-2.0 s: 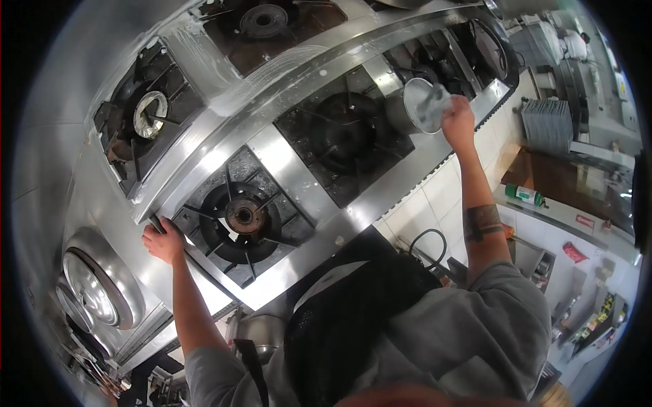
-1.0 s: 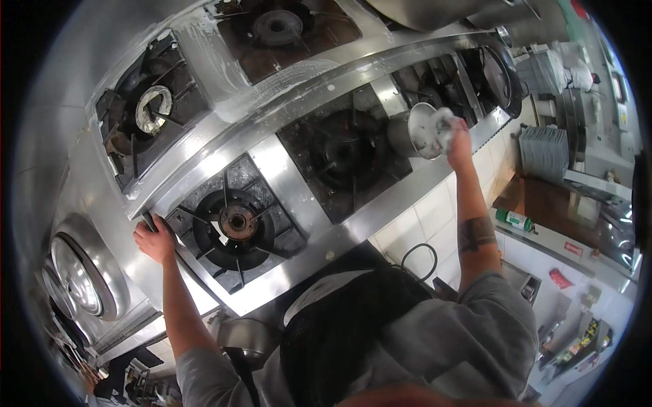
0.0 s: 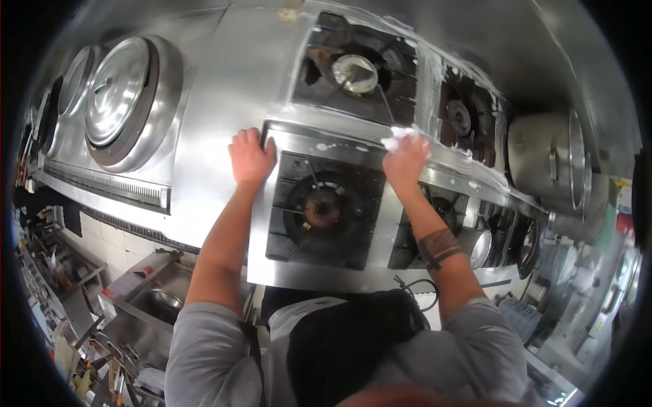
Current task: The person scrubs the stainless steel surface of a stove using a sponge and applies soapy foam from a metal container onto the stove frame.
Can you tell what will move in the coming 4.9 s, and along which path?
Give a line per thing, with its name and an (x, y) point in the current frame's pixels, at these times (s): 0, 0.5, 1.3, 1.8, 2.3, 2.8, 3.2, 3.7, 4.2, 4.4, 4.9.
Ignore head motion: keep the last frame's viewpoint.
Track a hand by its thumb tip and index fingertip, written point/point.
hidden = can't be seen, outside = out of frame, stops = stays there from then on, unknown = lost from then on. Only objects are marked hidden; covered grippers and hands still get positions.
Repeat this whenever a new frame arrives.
soapy sponge: (401, 136) (272, 89) (270, 13) (253, 110) (200, 275) (206, 129) (242, 24) (224, 21) (199, 113) (254, 21) (219, 18)
left hand: (270, 140)/(258, 136) (227, 148)/(222, 144) (166, 199)/(163, 196) (152, 209)/(152, 207) (160, 314)/(159, 310) (148, 222)/(148, 221) (139, 207)/(140, 210) stops
right hand: (397, 152)/(407, 134) (280, 98)/(277, 77) (273, 15)/(272, 13) (247, 105)/(250, 96) (205, 277)/(204, 270) (215, 141)/(208, 132) (240, 39)/(249, 28) (226, 31)/(224, 20) (201, 105)/(200, 94) (248, 27)/(257, 23) (219, 27)/(217, 14)

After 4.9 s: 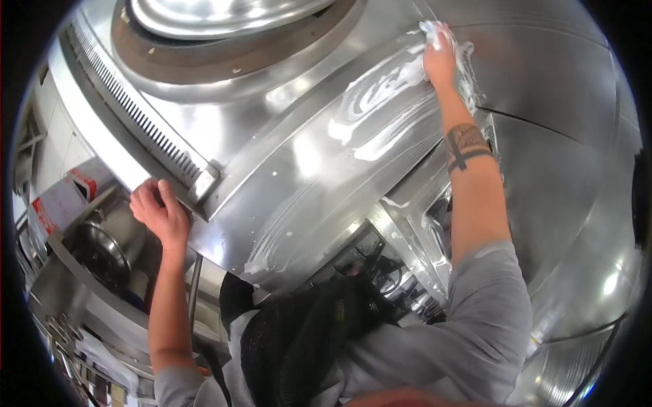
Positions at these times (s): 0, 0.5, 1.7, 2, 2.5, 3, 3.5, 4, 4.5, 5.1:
soapy sponge: (433, 34) (222, 216) (305, 160) (299, 159) (224, 213) (198, 241) (340, 175) (290, 250) (307, 232) (278, 242)
left hand: (165, 181)/(158, 182) (162, 186)/(157, 182) (163, 188)/(158, 184) (163, 188)/(158, 185) (161, 189)/(157, 184) (147, 185)/(154, 176) (162, 171)/(156, 168) (163, 173)/(157, 170) (161, 174)/(154, 167) (157, 184)/(155, 180)
right hand: (423, 40)/(435, 26) (245, 239)/(228, 224) (295, 176)/(296, 154) (275, 187)/(279, 167) (223, 238)/(216, 214) (209, 259)/(190, 250) (322, 187)/(343, 164) (287, 262)/(283, 246) (300, 237)/(307, 218) (276, 243)/(280, 228)

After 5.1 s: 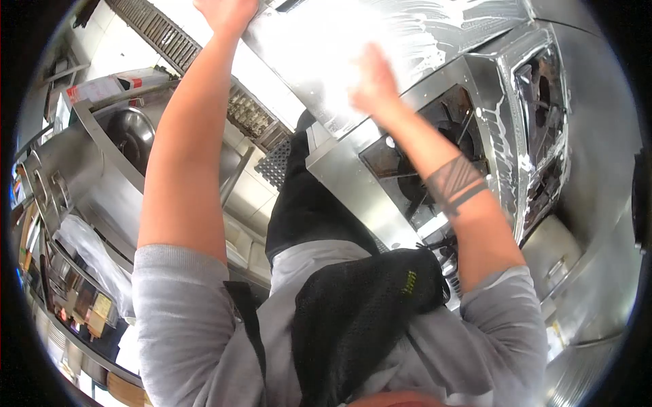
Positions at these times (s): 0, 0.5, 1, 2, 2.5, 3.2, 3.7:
soapy sponge: (359, 69) (349, 57) (321, 98) (514, 5) (529, 16) (509, 148) (476, 279)
left hand: outside outside outside outside outside outside (260, 179)/(264, 168)
right hand: (356, 69)/(364, 51) (335, 71)/(327, 48) (325, 109)/(310, 92) outside/(515, 6) (532, 20)/(534, 19) (502, 162)/(499, 156) (475, 282)/(480, 281)

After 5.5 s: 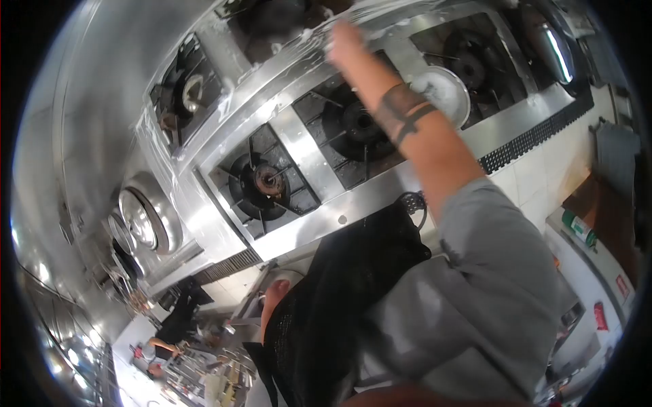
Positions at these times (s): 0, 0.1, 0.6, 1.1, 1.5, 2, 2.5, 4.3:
soapy sponge: (331, 43) (384, 25) (246, 119) (287, 80) (189, 170) (188, 172) (279, 71) hidden
left hand: (287, 284)/(284, 281) (285, 280)/(286, 280) (262, 280)/(262, 278) (257, 293)/(256, 291) (244, 293)/(248, 294) (263, 299)/(265, 299) (264, 283)/(268, 284) (342, 276)/(344, 278)
right hand: (329, 51)/(335, 40) (369, 9)/(370, 10) (217, 114)/(245, 118) (265, 83)/(271, 75) (178, 163)/(187, 161) (186, 164)/(185, 162) (267, 67)/(282, 65) outside

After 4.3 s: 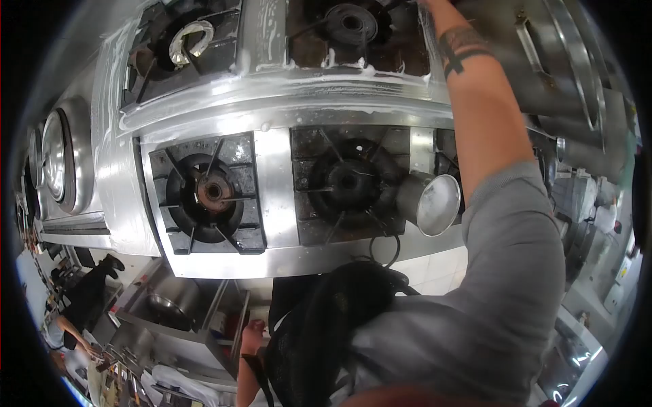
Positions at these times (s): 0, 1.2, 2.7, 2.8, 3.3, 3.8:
soapy sponge: hidden outside (323, 88) (384, 86) (439, 136) (424, 197)
left hand: (261, 321)/(261, 322) (265, 332)/(270, 332) (242, 295)/(245, 295) (231, 293)/(236, 295) (242, 292)/(240, 287) (421, 219)/(413, 215)
right hand: outside outside (339, 107)/(338, 97) (372, 104)/(374, 95) (437, 151)/(441, 145) (426, 211)/(429, 190)

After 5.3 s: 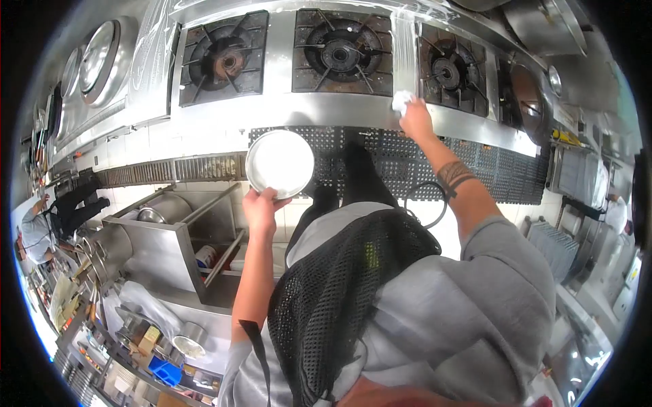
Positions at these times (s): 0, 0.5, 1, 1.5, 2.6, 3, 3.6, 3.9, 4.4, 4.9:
soapy sponge: (402, 102) (398, 44) (402, 50) (400, 77) (404, 40) (375, 8) (387, 9) (271, 7) (277, 14) (279, 11)
round metal container of soap foam: (280, 164) (248, 156) (270, 124) (275, 119) (277, 119) (277, 119) (275, 117) (253, 128) (216, 166) (215, 178)
left hand: (273, 190)/(274, 182) (240, 179)/(242, 173) (254, 139)/(258, 136) (258, 131)/(262, 128) (259, 130)/(261, 127) (259, 132)/(262, 129) (257, 133)/(259, 132) (238, 147)/(241, 147) (209, 186)/(211, 181) (209, 197)/(211, 193)
right hand: (405, 115)/(405, 108) (402, 58)/(403, 55) (401, 71)/(404, 62) (401, 85)/(404, 76) (401, 48)/(404, 48) (373, 18)/(376, 16) (379, 13)/(382, 10) (283, 12)/(282, 8) (278, 26)/(281, 25) (283, 21)/(284, 16)

